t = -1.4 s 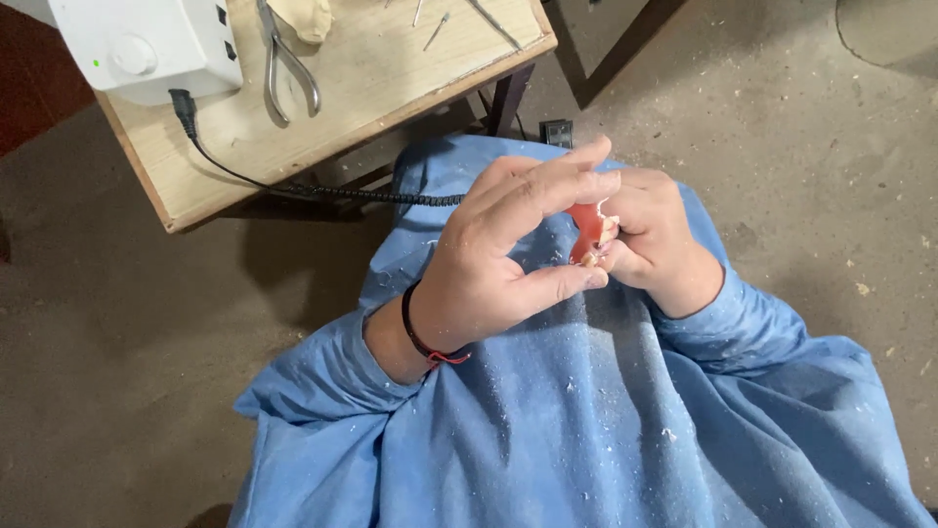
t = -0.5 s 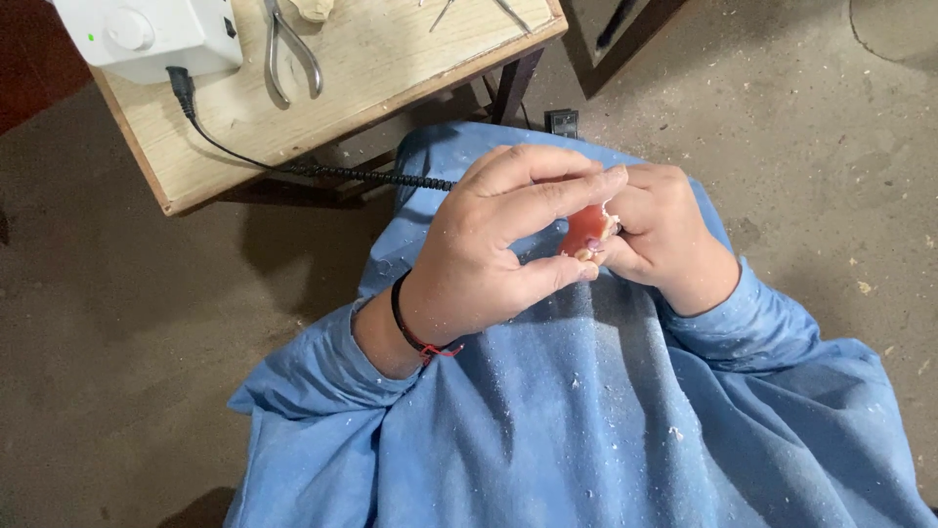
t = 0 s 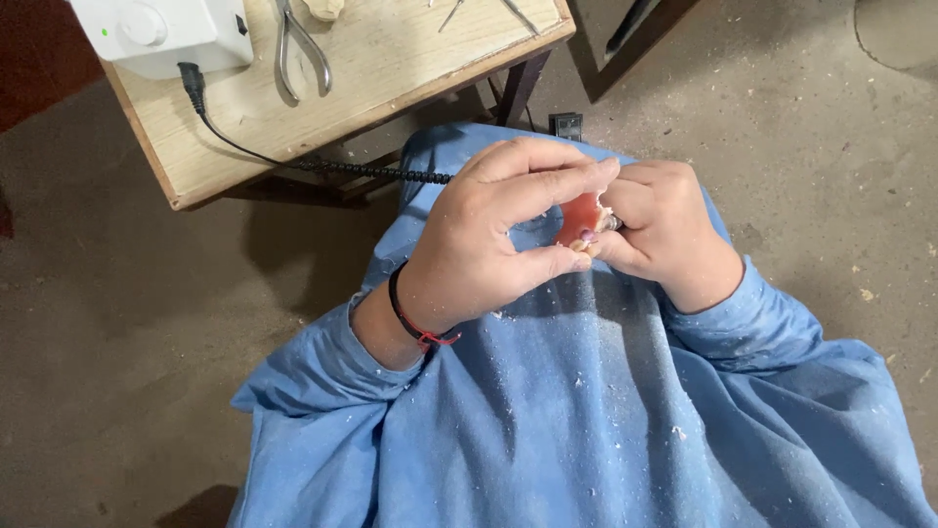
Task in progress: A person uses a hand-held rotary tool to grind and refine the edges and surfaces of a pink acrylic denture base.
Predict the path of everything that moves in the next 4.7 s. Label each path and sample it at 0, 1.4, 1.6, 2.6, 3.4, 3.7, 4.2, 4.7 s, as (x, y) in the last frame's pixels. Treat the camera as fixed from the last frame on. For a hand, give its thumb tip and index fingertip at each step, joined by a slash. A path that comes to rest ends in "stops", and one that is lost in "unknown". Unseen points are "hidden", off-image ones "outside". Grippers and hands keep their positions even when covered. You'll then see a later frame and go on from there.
left hand: (589, 246)/(608, 171) (602, 238)/(611, 171) (604, 242)/(609, 173) (603, 246)/(610, 178) (603, 253)/(607, 180) (602, 252)/(610, 182) (607, 252)/(607, 179) (601, 246)/(606, 176)
right hand: (582, 241)/(607, 228) (599, 231)/(586, 245) (600, 233)/(581, 244) (602, 237)/(584, 244) (597, 240)/(585, 244) (596, 240)/(582, 249) (603, 245)/(591, 239) (601, 237)/(584, 238)

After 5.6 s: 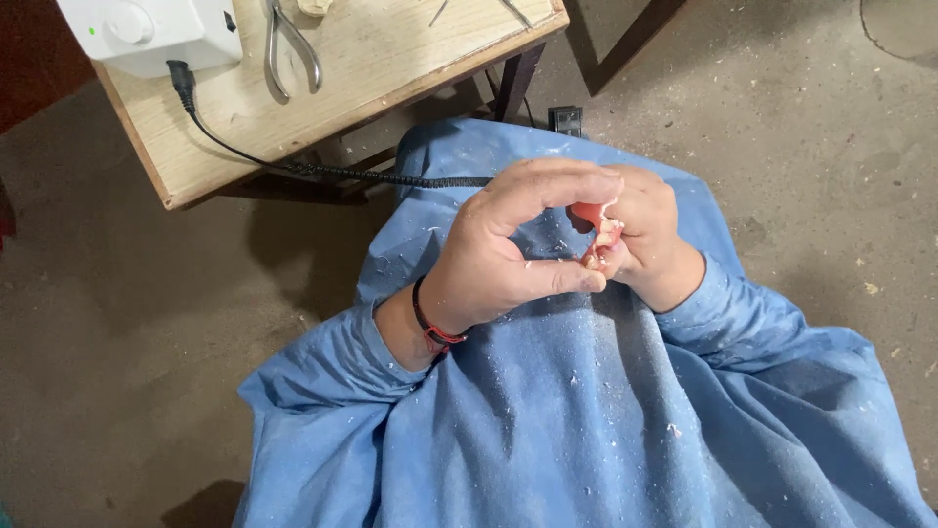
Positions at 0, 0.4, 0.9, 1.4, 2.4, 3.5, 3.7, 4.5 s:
pink acrylic denture: (599, 230) (608, 236) (604, 233) (605, 235) (599, 229) (577, 233) (574, 234) (580, 225)
corded rotary tool handpiece: (619, 239) (627, 243) (624, 238) (621, 232) (617, 226) (624, 218) (622, 223) (650, 227)
left hand: (610, 278)/(610, 194) (616, 276)/(617, 199) (615, 269)/(623, 198) (608, 274)/(616, 191) (603, 269)/(608, 182) (584, 234)/(603, 196) (561, 226)/(597, 203) (576, 220)/(583, 203)
right hand: (598, 252)/(580, 219) (601, 251)/(575, 222) (601, 250)/(606, 229) (616, 250)/(594, 250) (610, 242)/(590, 238) (615, 226)/(606, 223) (607, 249)/(600, 229) (597, 276)/(609, 221)

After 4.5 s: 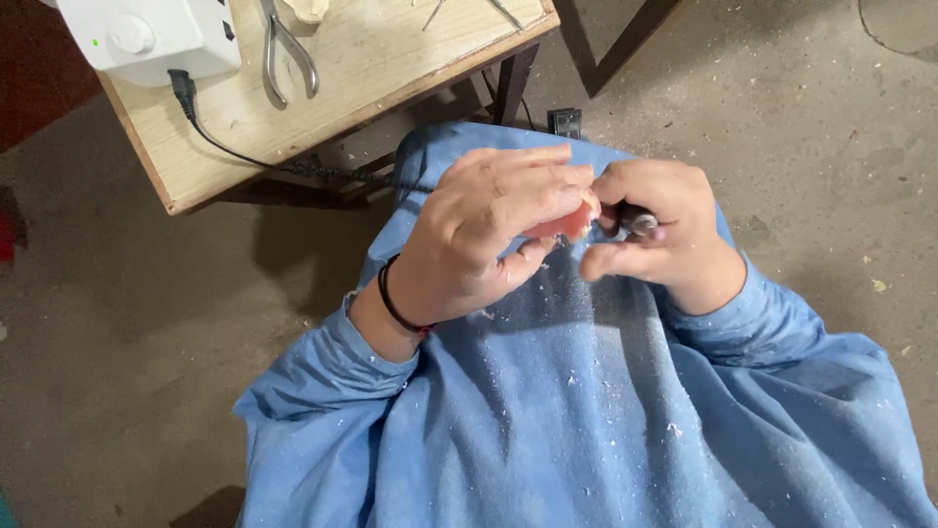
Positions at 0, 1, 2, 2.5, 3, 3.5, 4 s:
pink acrylic denture: (569, 221) (536, 202) (555, 254) (553, 252) (550, 254) (517, 228) (523, 193)
corded rotary tool handpiece: (640, 223) (626, 223) (608, 240) (600, 239) (595, 242) (611, 218) (611, 206)
left hand: (567, 217)/(569, 199) (552, 248)/(540, 158) (572, 236)/(580, 209) (566, 230)/(573, 204) (562, 238)/(573, 206) (534, 251)/(533, 172) (499, 201)/(563, 153)
right hand: (588, 272)/(601, 218) (587, 240)/(602, 235) (568, 272)/(613, 241) (556, 259)/(599, 242) (549, 268)/(596, 243) (577, 254)/(612, 223) (589, 217)/(602, 215)

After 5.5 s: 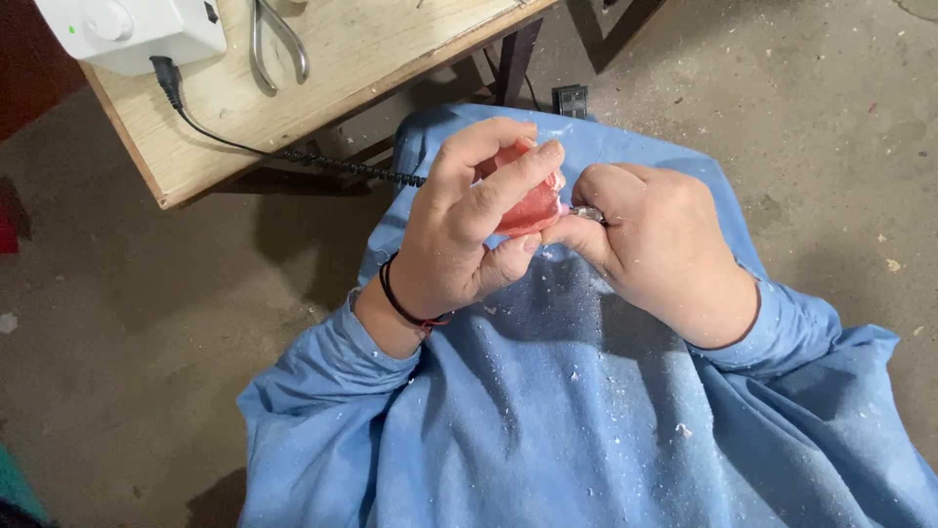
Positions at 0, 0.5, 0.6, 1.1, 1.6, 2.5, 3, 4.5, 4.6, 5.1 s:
pink acrylic denture: (528, 201) (524, 197) (528, 192) (532, 191) (524, 216) (522, 219) (517, 217) (519, 217) (519, 210) (543, 210)
corded rotary tool handpiece: (591, 214) (590, 210) (598, 204) (609, 197) (590, 215) (595, 211) (588, 208) (590, 217) (602, 200) (644, 222)
left hand: (528, 231)/(551, 152) (526, 224)/(547, 143) (510, 214)/(556, 148) (507, 196)/(566, 179) (508, 199)/(522, 211) (510, 201)/(519, 220) (529, 196)/(527, 212) (532, 208)/(528, 213) (531, 210)/(531, 206) (544, 259)/(547, 174)
right hand: (548, 236)/(594, 215) (547, 234)/(594, 213) (555, 226)/(594, 204) (556, 213)/(609, 199) (548, 248)/(606, 216) (550, 246)/(621, 209) (550, 239)/(578, 210) (557, 248)/(591, 217) (558, 232)/(590, 200) (567, 206)/(569, 184)

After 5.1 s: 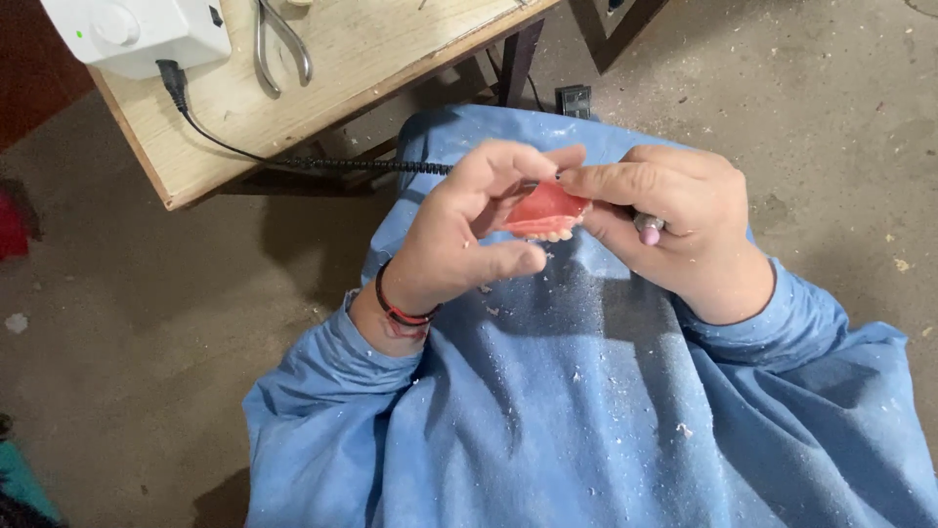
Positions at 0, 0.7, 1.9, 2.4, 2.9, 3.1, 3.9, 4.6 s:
pink acrylic denture: (545, 211) (511, 206) hidden hidden hidden hidden (523, 214) (529, 217)
corded rotary tool handpiece: (646, 223) (588, 221) hidden hidden hidden hidden (651, 219) (641, 236)
left hand: (545, 260)/(549, 176) (520, 225)/(527, 147) (548, 195)/(584, 186) (556, 202)/(586, 188) (555, 197)/(579, 184) (551, 198)/(577, 184) (515, 245)/(565, 175) (534, 246)/(565, 180)
right hand: (569, 207)/(571, 186) (548, 257)/(598, 229) (540, 235)/(554, 221) (540, 231)/(562, 228) (540, 236)/(554, 226) (537, 241)/(545, 223) (571, 253)/(572, 168) (556, 223)/(557, 223)

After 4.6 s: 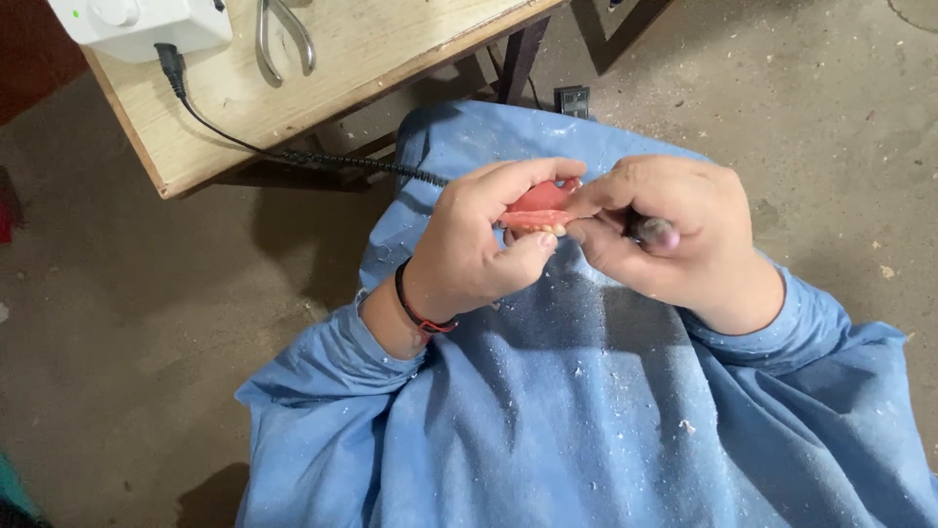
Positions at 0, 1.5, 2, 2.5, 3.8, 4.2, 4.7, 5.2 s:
pink acrylic denture: (539, 210) (520, 198) (547, 173) (527, 167) (578, 224) (577, 222) (543, 203) (543, 200)
corded rotary tool handpiece: (652, 230) (641, 200) (633, 212) (621, 207) (605, 239) (604, 238) (593, 210) (588, 204)
left hand: (544, 239)/(576, 173) (516, 222)/(561, 180) (559, 200)/(550, 98) (547, 219)/(522, 141) (586, 263)/(588, 192) (586, 263)/(588, 192) (574, 226)/(537, 182) (570, 223)/(535, 169)
right hand: (567, 216)/(568, 216) (573, 218)/(559, 158) (551, 226)/(589, 206) (581, 245)/(571, 201) (578, 216)/(568, 191) (572, 212)/(564, 193) (575, 228)/(588, 194) (572, 224)/(600, 193)

